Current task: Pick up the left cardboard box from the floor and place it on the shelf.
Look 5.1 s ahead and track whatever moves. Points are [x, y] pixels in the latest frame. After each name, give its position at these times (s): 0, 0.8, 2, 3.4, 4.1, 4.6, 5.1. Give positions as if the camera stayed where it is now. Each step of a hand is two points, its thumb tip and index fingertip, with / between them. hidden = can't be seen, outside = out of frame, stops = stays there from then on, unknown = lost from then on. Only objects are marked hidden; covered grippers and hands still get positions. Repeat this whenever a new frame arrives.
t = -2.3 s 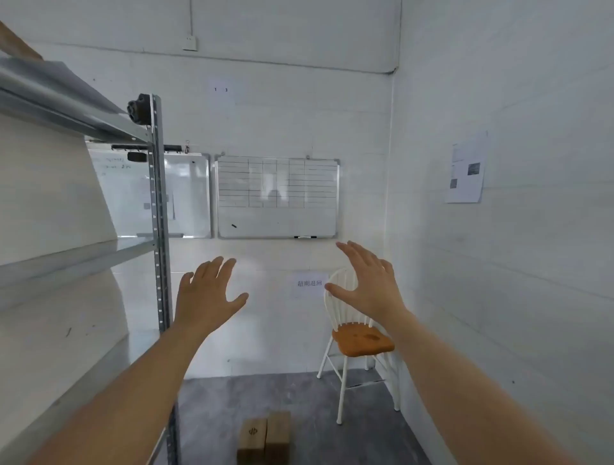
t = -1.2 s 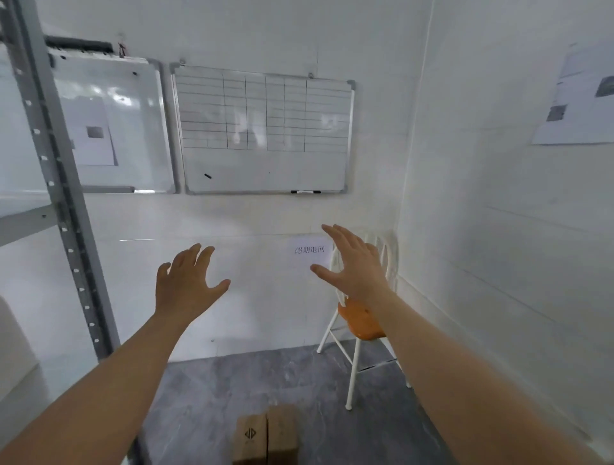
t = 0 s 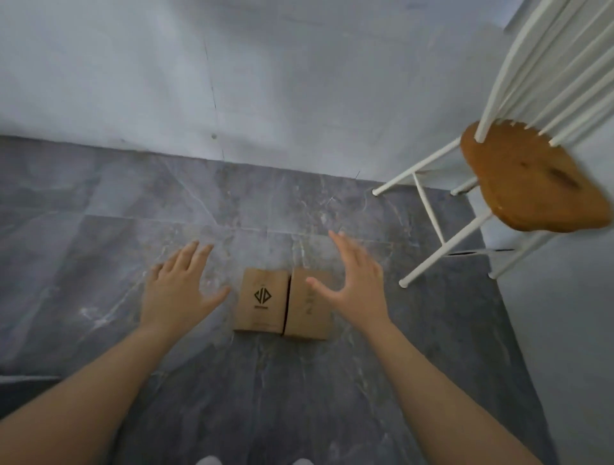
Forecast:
cardboard box with black logo and 7786 label: [262, 301] [262, 299] [284, 216] hidden hidden hidden hidden
left hand: [232, 284]/[207, 245] [262, 292]/[240, 277] [278, 204]/[252, 186] unknown
right hand: [305, 275]/[330, 228] [261, 299]/[286, 272] [296, 211]/[349, 179] unknown

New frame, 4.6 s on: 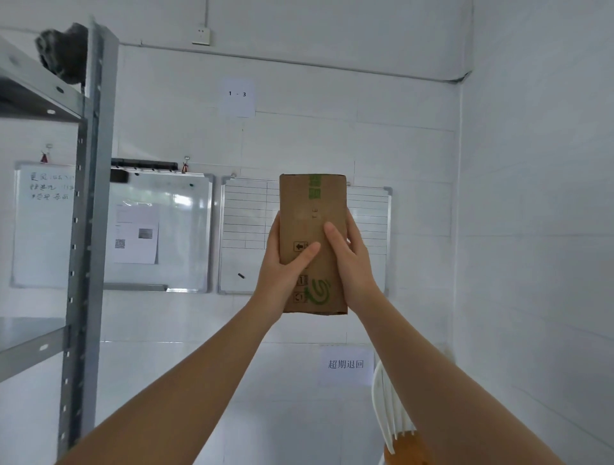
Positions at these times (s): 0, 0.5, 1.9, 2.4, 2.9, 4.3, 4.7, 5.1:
cardboard box with black logo and 7786 label: [314, 244] [305, 242] [312, 264] [309, 261] [277, 266] hidden hidden hidden
left hand: [319, 240]/[284, 215] [300, 240]/[285, 219] [281, 262]/[273, 228] [262, 237]/[273, 233] [236, 239]/[239, 232] unknown
right hand: [319, 220]/[330, 203] [336, 225]/[337, 203] [334, 262]/[342, 239] [336, 257]/[343, 228] [303, 264]/[311, 237] unknown

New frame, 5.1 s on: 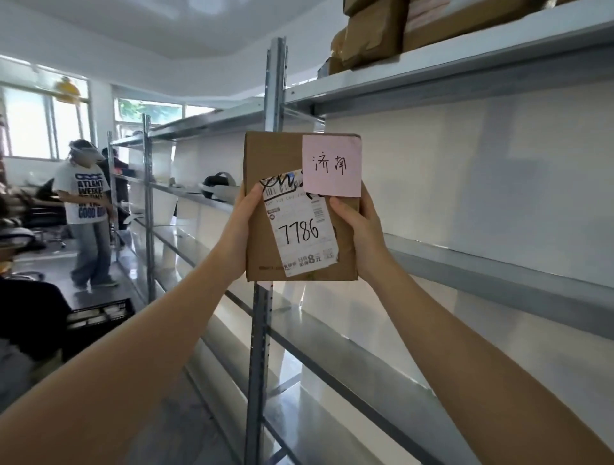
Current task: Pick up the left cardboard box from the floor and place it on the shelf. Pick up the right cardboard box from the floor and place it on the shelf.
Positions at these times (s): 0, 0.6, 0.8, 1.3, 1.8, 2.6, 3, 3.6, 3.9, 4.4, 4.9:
cardboard box with black logo and 7786 label: [302, 207] [273, 185] [275, 191] [281, 183] [297, 208] [296, 206] [291, 204] [298, 203] [292, 202] [292, 202] hidden
left hand: [262, 186]/[272, 189] [252, 172]/[263, 175] [259, 179]/[271, 183] [280, 172]/[290, 177] [297, 193]/[302, 193] [307, 188]/[310, 199] [299, 206]/[303, 196] [305, 207]/[304, 184] [307, 184]/[304, 163] [368, 204]/[372, 176] [533, 269]/[554, 212]
right hand: [325, 200]/[343, 175] [291, 182]/[305, 168] [292, 187]/[308, 175] [307, 180]/[316, 176] [321, 194]/[325, 206] [284, 203]/[296, 199] [319, 208]/[325, 194] [325, 205]/[332, 193] [334, 186]/[352, 165] [419, 210]/[453, 179] outside

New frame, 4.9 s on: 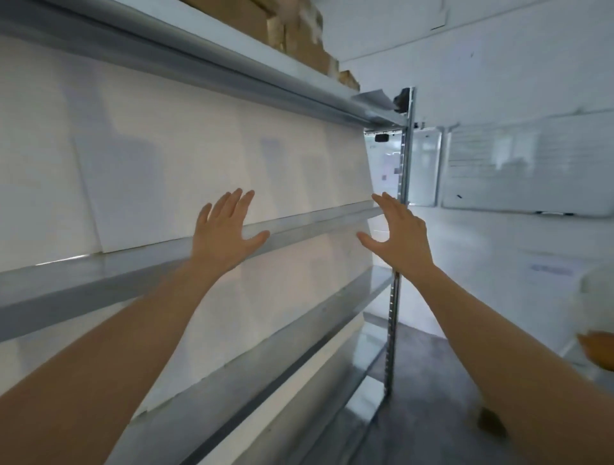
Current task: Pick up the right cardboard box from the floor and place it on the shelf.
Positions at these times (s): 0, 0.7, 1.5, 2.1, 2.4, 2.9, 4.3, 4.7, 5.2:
cardboard box with green handwriting and shipping label: [491, 420] [491, 420] [491, 420] [491, 420] [491, 420] [491, 420] [489, 409] [492, 352] [499, 265]
left hand: [266, 228]/[249, 187] [438, 232]/[426, 206] [477, 224]/[474, 207] [485, 234]/[482, 221] [484, 248]/[482, 237] [484, 303]/[482, 294] [489, 390]/[477, 390] [490, 338]/[482, 335] [497, 254]/[489, 252]
right hand: [356, 230]/[374, 193] [517, 230]/[536, 201] [523, 228]/[536, 209] [520, 237]/[531, 224] [513, 250]/[525, 240] [514, 311]/[526, 306] [490, 394]/[501, 395] [493, 341]/[508, 340] [499, 256]/[515, 252]

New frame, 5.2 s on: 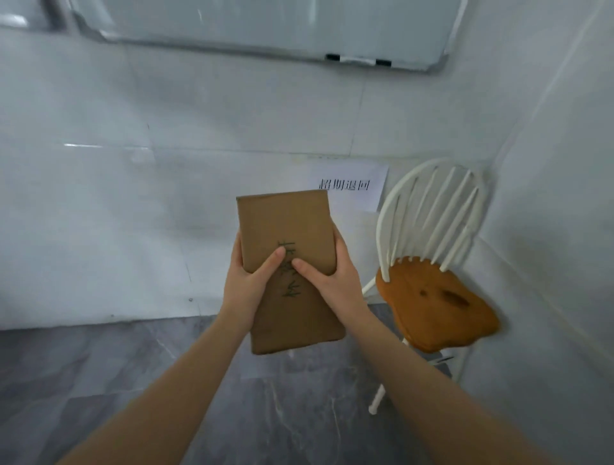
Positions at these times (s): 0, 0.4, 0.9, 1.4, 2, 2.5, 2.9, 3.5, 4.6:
cardboard box with green handwriting and shipping label: [291, 271] outside hidden hidden hidden hidden hidden hidden hidden
left hand: [283, 248]/[256, 229] outside unknown
right hand: [292, 257]/[330, 219] outside unknown

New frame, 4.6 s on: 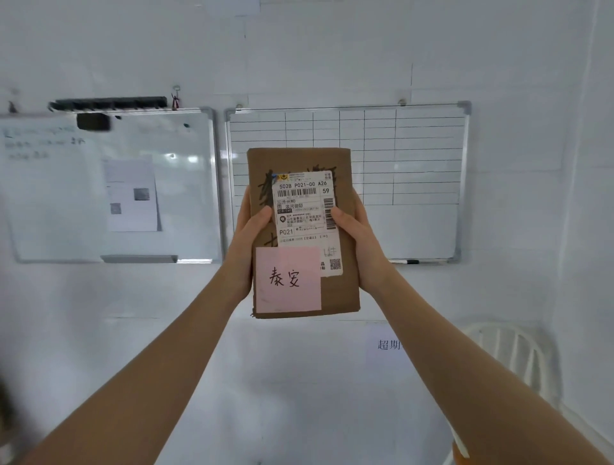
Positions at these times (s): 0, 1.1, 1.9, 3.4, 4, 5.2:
cardboard box with green handwriting and shipping label: [303, 233] [51, 353] hidden hidden hidden hidden
left hand: [274, 213]/[273, 192] outside unknown
right hand: [328, 214]/[332, 187] [141, 274]/[122, 204] unknown

